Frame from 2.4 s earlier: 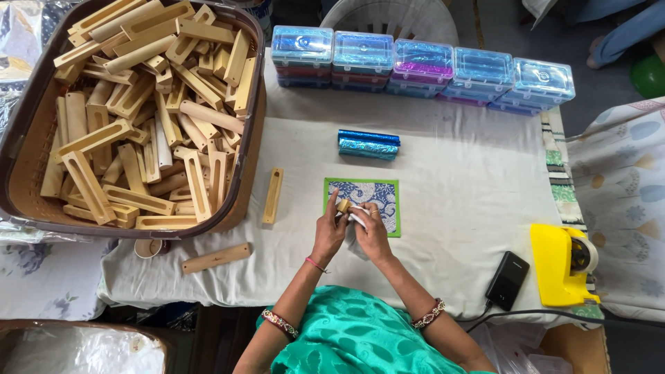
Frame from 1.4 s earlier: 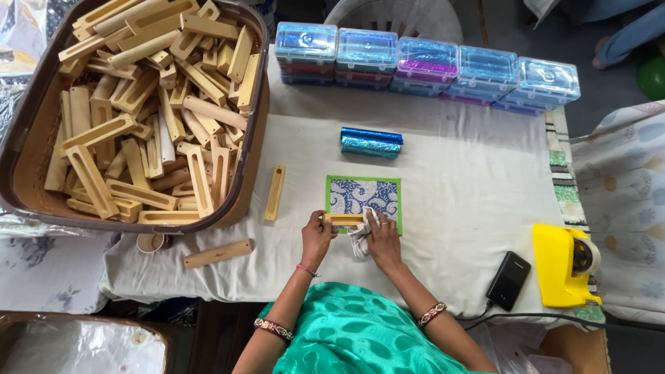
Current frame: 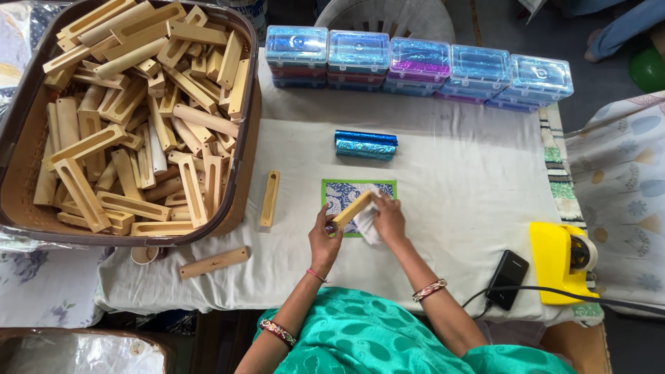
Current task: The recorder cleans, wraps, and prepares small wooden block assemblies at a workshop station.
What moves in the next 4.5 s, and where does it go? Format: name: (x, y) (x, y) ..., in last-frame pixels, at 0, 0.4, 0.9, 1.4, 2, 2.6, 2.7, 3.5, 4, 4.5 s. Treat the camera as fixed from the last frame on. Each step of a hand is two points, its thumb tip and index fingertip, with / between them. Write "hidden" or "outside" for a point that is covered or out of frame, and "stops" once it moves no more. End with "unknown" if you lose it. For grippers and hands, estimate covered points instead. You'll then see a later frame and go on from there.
slotted wooden block: (352, 210) (357, 209) (350, 213) (357, 214) (353, 215) (344, 215) (345, 216) (344, 215) (343, 212) (338, 221)
white wiping cloth: (367, 219) (345, 216) (362, 219) (359, 222) (366, 215) (356, 206) (355, 206) (356, 201) (342, 235) (349, 196)
left hand: (340, 229)/(326, 203) (340, 230)/(330, 201) (338, 231)/(335, 221) (341, 227)/(350, 234) (340, 224)/(349, 235) (332, 222)/(341, 233) (333, 222)/(342, 233) (331, 222)/(341, 226) (322, 222)/(341, 225) (325, 225)/(336, 234)
right hand: (378, 212)/(372, 193) (349, 230)/(338, 213) (369, 209)/(370, 188) (360, 242)/(348, 221) (368, 206)/(367, 186) (359, 213)/(355, 195) (359, 216)/(353, 199) (362, 209)/(350, 201) (350, 245)/(341, 233) (346, 212)/(340, 193)

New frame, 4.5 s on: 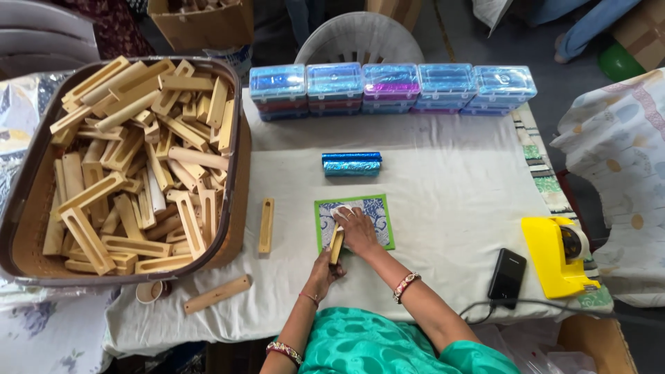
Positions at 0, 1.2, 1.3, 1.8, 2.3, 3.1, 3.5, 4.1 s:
slotted wooden block: (338, 241) (343, 249) (345, 248) (351, 243) (347, 237) (345, 239) (343, 233) (336, 240)
white wiping cloth: (343, 215) (367, 258) (368, 258) (345, 254) (364, 227) (357, 225) (342, 249) (351, 223)
left hand: (326, 247)/(338, 254) (319, 246)/(331, 249) (321, 248)/(330, 251) (324, 246)/(343, 253) (337, 239)/(349, 250) (334, 238)/(345, 247) (333, 248)/(344, 246) (340, 251)/(339, 240)
right hand: (342, 231)/(334, 214) (365, 251)/(364, 232) (367, 249)/(366, 229) (345, 279)/(331, 259) (374, 229)/(365, 210) (363, 225)/(352, 210) (350, 269)/(333, 254) (355, 239)/(341, 226)

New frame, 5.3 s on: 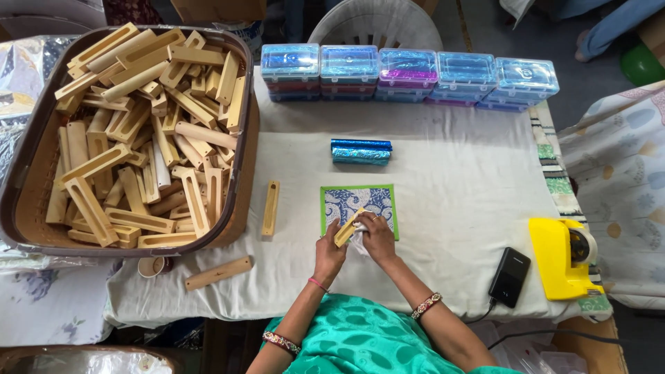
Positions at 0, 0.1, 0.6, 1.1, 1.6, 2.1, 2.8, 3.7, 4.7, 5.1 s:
slotted wooden block: (349, 226) (350, 227) (351, 227) (343, 235) (356, 223) (350, 228) (352, 221) (347, 217) (435, 210) (441, 209)
white wiping cloth: (359, 237) (360, 235) (355, 245) (355, 221) (351, 229) (365, 222) (369, 238) (356, 235) (435, 240) (446, 240)
left hand: (347, 243)/(339, 217) (347, 242)/(338, 217) (349, 241)/(337, 218) (346, 244)/(341, 223) (347, 245)/(339, 212) (344, 237)/(329, 219) (350, 232)/(328, 206) (343, 220)/(346, 214) (446, 319)/(467, 304) outside/(472, 343)
right hand: (366, 232)/(356, 221) (361, 237)/(351, 226) (363, 240)/(353, 225) (358, 239)/(345, 220) (353, 247)/(341, 229) (373, 225)/(365, 206) (378, 229)/(370, 213) (356, 229)/(357, 208) (441, 223)/(430, 222) (458, 225)/(441, 226)

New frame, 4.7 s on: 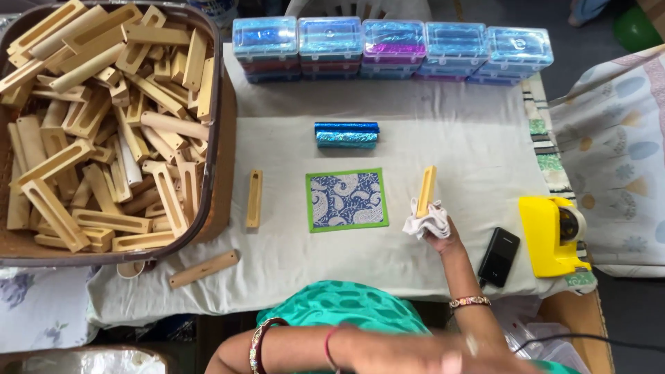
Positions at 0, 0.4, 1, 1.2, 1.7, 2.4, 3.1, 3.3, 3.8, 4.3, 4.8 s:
slotted wooden block: (426, 192) (433, 190) (440, 194) stops
slotted wooden block: (253, 198) (253, 198) (253, 198) (253, 198) (259, 196) (342, 196) (351, 199) stops
white wiping cloth: (427, 221) (437, 221) (438, 248) (423, 240) (418, 224) (416, 220) (364, 209) (353, 212) (364, 207) (335, 211) (344, 211)
left hand: (442, 322)/(462, 302) outside/(469, 349) outside/(381, 331) outside/(338, 287) (278, 208)/(258, 196) (327, 218)/(321, 207) (334, 224)/(328, 211) stops
right hand: (432, 205)/(421, 203) (450, 205)/(432, 206) (450, 235)/(446, 237) (430, 226)/(428, 228) (408, 223)/(428, 205) (409, 222)/(419, 205) (361, 204)/(361, 192) (346, 212)/(349, 200) (359, 205)/(357, 196) (340, 227)/(331, 207) (341, 224)/(334, 206)

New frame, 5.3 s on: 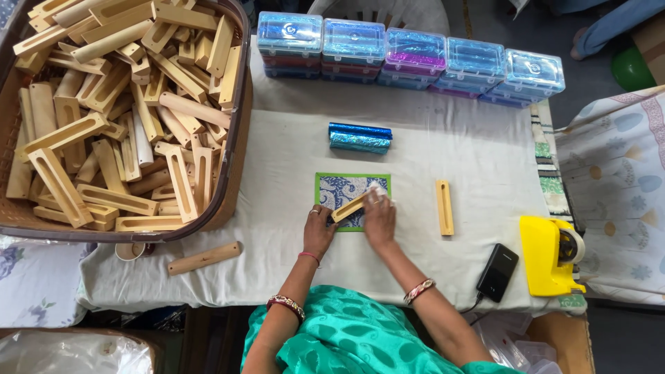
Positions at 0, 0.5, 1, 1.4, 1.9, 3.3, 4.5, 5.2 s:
white wiping cloth: (375, 191) (376, 201) (359, 209) (354, 202) (352, 201) (350, 208) (367, 188) (365, 182)
left hand: (337, 226)/(332, 213) (337, 226)/(332, 212) (336, 215)/(333, 212) (337, 219)/(335, 209) (336, 218)/(336, 209) (330, 212)/(335, 220) (342, 217)/(344, 225) (343, 221)/(342, 227)
right hand: (372, 210)/(366, 191) (375, 208)/(367, 200) (364, 220)/(358, 202) (357, 214)/(347, 197) (355, 212)/(346, 196) (351, 222)/(338, 202) (373, 199)/(367, 178) (374, 192)/(366, 172)

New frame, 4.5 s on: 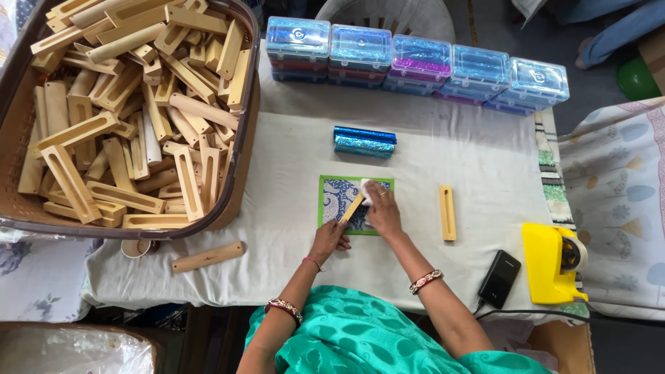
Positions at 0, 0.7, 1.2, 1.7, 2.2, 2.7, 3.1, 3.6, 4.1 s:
white wiping cloth: (370, 192) (368, 186) (375, 209) (361, 204) (345, 224) (372, 210) (375, 207) (379, 202) (381, 229)
left hand: (344, 220)/(346, 229) (346, 225)/(344, 231) (338, 218)/(339, 230) (344, 224)/(343, 227) (328, 218)/(341, 224) (328, 213)/(341, 222) (328, 213)/(340, 221) (328, 213)/(340, 221) (357, 212)/(352, 199)
right hand: (376, 204)/(370, 182) (377, 197)/(369, 176) (375, 206)/(383, 198) (367, 221)/(364, 201) (354, 233)/(341, 218) (374, 219)/(361, 207) (374, 220)/(366, 197) (382, 218)/(376, 197) (382, 223)/(381, 210)

